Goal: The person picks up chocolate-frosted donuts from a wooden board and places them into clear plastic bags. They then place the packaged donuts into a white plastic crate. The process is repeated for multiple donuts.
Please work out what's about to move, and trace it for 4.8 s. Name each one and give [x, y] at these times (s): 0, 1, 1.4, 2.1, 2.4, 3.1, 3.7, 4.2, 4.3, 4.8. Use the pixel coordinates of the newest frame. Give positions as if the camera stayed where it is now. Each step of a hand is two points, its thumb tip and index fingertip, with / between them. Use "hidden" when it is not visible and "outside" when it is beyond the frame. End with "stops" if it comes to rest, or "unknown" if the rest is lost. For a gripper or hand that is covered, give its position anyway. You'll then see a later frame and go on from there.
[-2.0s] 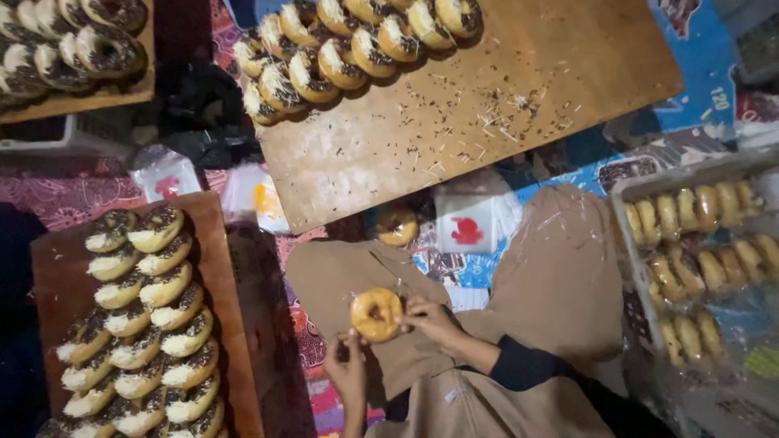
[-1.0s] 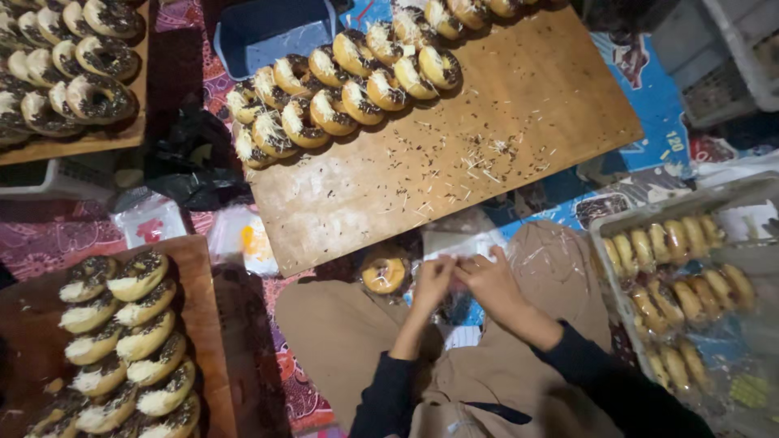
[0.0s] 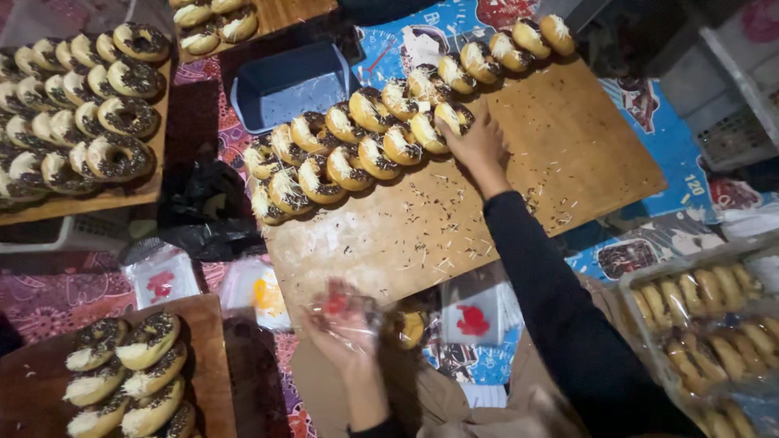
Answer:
chocolate and cheese donut: [454, 119] [458, 262] [442, 349] [418, 366] [458, 437] [426, 421] [367, 368] [405, 340] stops
clear plastic bag with red logo: [341, 311] [353, 321] [411, 338] [415, 365] outside [438, 425] [368, 372] [405, 340] stops
clear plastic bag with red logo: [471, 316] [471, 316] [471, 316] [471, 316] [471, 316] [471, 316] [471, 316] [466, 321] [465, 325] [528, 337]
left hand: [303, 312]/[319, 294] [315, 338]/[346, 301] [369, 355]/[386, 304] [417, 366]/[399, 335] [445, 401]/[441, 386] outside [342, 396]/[338, 409] [387, 331]/[376, 333] [388, 338]/[371, 326] [533, 338]/[537, 324]
right hand: [439, 122]/[485, 97] [454, 290]/[490, 250] [436, 383]/[459, 332] [441, 380]/[465, 364] [471, 429]/[444, 396] [470, 400]/[462, 384] [397, 368]/[407, 375] [478, 308]/[479, 304] [477, 307]/[478, 307] [515, 364]/[506, 342]

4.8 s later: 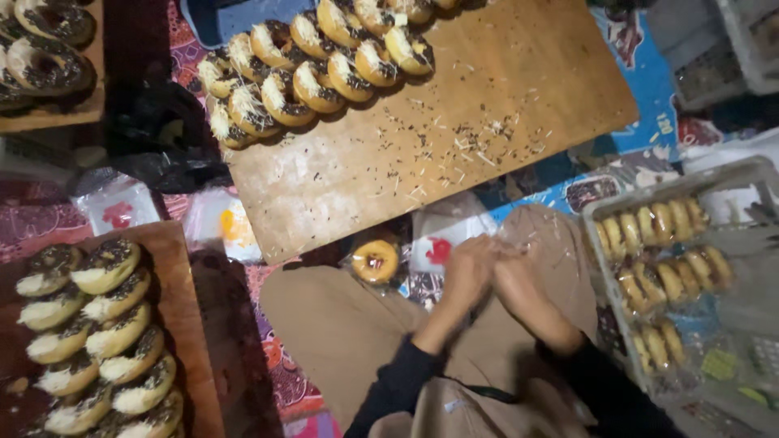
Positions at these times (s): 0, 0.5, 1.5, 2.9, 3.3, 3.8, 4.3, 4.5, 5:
chocolate and cheese donut: [409, 50] [409, 50] [421, 213] [439, 348] [379, 366] [337, 344] [351, 310] [363, 266] [364, 255]
clear plastic bag with red logo: [489, 253] [291, 231] [324, 233] [427, 294] [390, 323] [340, 318] [355, 305] [367, 260] [371, 244]
left hand: [494, 254]/[499, 242] [266, 225]/[283, 212] [280, 250]/[306, 214] [424, 330]/[417, 332] [378, 391]/[376, 380] [295, 312]/[300, 307] [338, 313]/[328, 320] [365, 265]/[335, 251] [378, 269]/[354, 236]
right hand: [476, 278]/[469, 257] [390, 96]/[420, 83] [408, 234]/[451, 187] [437, 327]/[430, 310] [442, 278]/[430, 263] [359, 284]/[364, 285] [375, 303]/[379, 281] [378, 267]/[399, 247] [371, 282]/[380, 248]

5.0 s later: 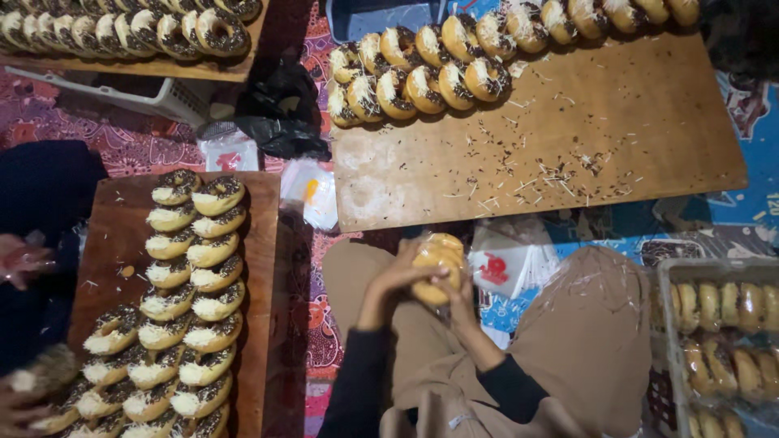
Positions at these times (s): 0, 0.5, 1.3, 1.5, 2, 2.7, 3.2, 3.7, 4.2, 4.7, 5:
wrapped donut: [431, 290] [393, 384] outside [760, 436] outside outside stops
wrapped donut: [435, 274] [391, 366] outside outside outside outside stops
chocolate and cheese donut: [439, 259] [397, 349] outside outside outside outside stops
chocolate and cheese donut: [443, 247] [378, 324] outside outside outside outside stops
chocolate and cheese donut: [487, 79] [487, 79] [487, 79] [487, 79] [487, 79] [487, 79] [487, 79] [487, 79] [487, 79] [532, 132] [527, 160]
clear plastic bag with red logo: [443, 247] [385, 326] outside hidden hidden hidden hidden hidden hidden hidden hidden
clear plastic bag with red logo: [494, 265] [494, 265] [494, 265] [494, 265] [494, 265] [498, 271] [540, 269] [514, 221] [386, 206] [368, 239] [394, 241]
left hand: [442, 272]/[428, 237] [401, 411]/[382, 330] [621, 391]/[618, 338] [574, 357]/[579, 331] [504, 335]/[506, 319] [486, 289]/[482, 273] [546, 274]/[537, 249] [542, 261]/[553, 231] [364, 184]/[372, 183] [339, 226]/[347, 212] [364, 231]/[379, 218]
right hand: [434, 280]/[450, 254] [403, 396]/[404, 328] outside outside outside [511, 260]/[512, 261] [537, 301]/[536, 296] [509, 258]/[507, 226] [446, 205]/[434, 184] [521, 152]/[567, 99] [509, 186]/[558, 154]

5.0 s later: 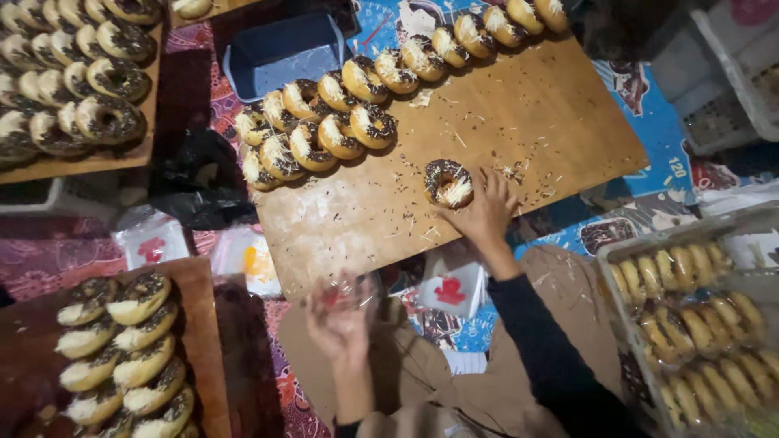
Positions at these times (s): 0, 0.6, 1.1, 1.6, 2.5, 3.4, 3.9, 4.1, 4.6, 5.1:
chocolate and cheese donut: [449, 184] [465, 301] [463, 305] [478, 292] [453, 305] [456, 319] [490, 327] [447, 337] [442, 372] [398, 389]
clear plastic bag with red logo: [342, 298] [405, 295] [414, 298] [400, 301] [394, 306] [449, 323] [489, 332] [456, 341] [446, 374] [404, 393]
left hand: [308, 298]/[321, 280] [374, 282]/[395, 265] [390, 302]/[398, 269] [380, 299]/[376, 269] [354, 308]/[360, 270] [429, 318]/[433, 293] [473, 365]/[472, 361] [447, 375]/[451, 364] [435, 408]/[435, 407] [365, 390]/[364, 392]
right hand: [439, 212]/[473, 173] [463, 333]/[491, 287] [463, 337]/[480, 286] [486, 329]/[504, 275] [464, 334]/[471, 283] [470, 346]/[461, 335] [497, 372]/[491, 355] [484, 362]/[478, 359] [461, 412]/[445, 406] [484, 302]/[471, 278]

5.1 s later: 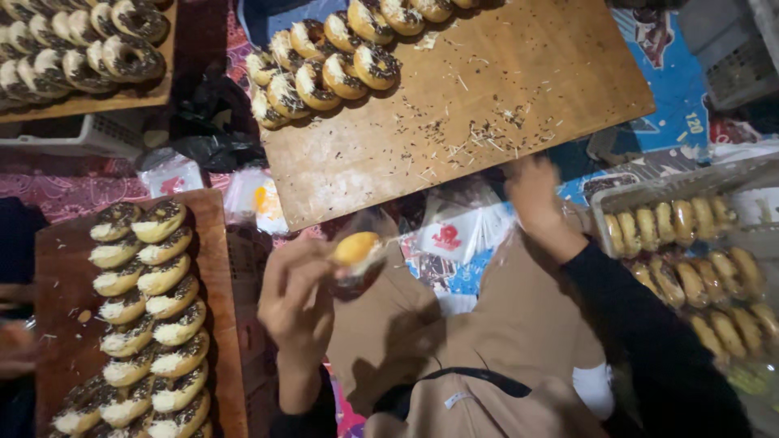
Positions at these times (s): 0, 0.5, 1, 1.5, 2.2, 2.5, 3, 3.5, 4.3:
chocolate and cheese donut: [357, 255] [355, 231] [388, 223] [382, 220] stops
chocolate and cheese donut: [376, 66] [376, 66] [376, 66] [376, 66] [376, 66] [376, 66] [376, 66] [432, 145] [394, 214]
clear plastic bag with red logo: [360, 258] [355, 231] [388, 223] [382, 220] stops
clear plastic bag with red logo: [447, 235] [447, 235] [443, 227] [451, 220] [460, 178] [296, 192] [299, 215] [348, 192] [387, 210]
left hand: [330, 262]/[326, 258] [315, 232]/[315, 237] [368, 227]/[361, 232] [444, 233]/[429, 216] [484, 226]/[477, 199] [289, 195]/[299, 189] [257, 226]/[279, 206] [302, 204]/[334, 174] [375, 226]/[389, 165]
right hand: [460, 216]/[448, 190] [382, 210]/[386, 215] [451, 223]/[458, 213] [453, 219]/[456, 215] [463, 190]/[472, 145] [369, 114]/[386, 114] [448, 129]/[456, 66] [418, 170]/[453, 132] [406, 248]/[423, 194]

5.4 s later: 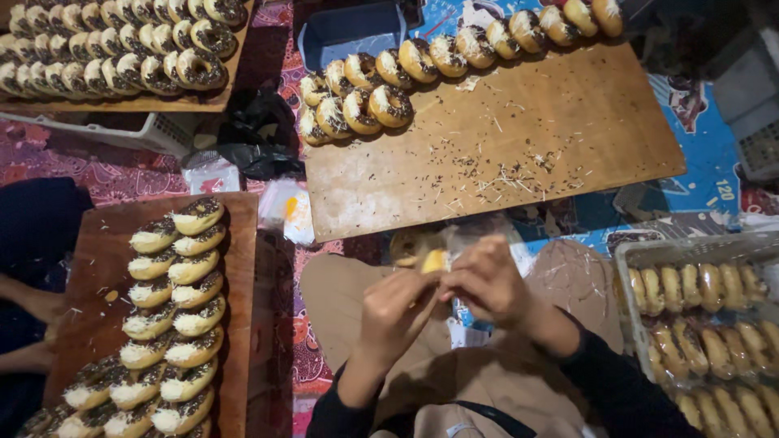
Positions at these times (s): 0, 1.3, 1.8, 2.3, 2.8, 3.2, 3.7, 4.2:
chocolate and cheese donut: [433, 263] [413, 251] [415, 239] [415, 239] [415, 239] [415, 239] hidden hidden
chocolate and cheese donut: [391, 106] [391, 106] [391, 106] [391, 106] [426, 125] [442, 145] [464, 231] [438, 226]
clear plastic bag with red logo: [433, 263] [413, 250] [415, 239] [415, 239] [415, 239] [415, 239] hidden hidden
clear plastic bag with red logo: hidden [473, 263] [469, 249] [381, 211] [313, 236] [357, 230] [400, 210] [436, 220]
left hand: [440, 291]/[436, 275] [401, 251]/[387, 256] [470, 245]/[466, 241] [365, 202]/[371, 205] [277, 240]/[294, 225] [314, 234]/[345, 219] [355, 217]/[391, 195] [420, 231]/[430, 192]
right hand: [456, 296]/[454, 287] [475, 260]/[487, 253] [476, 266]/[475, 260] [413, 254]/[403, 235] [427, 147]/[451, 94] [430, 171]/[460, 135] [452, 255]/[482, 220] [448, 259]/[467, 216]

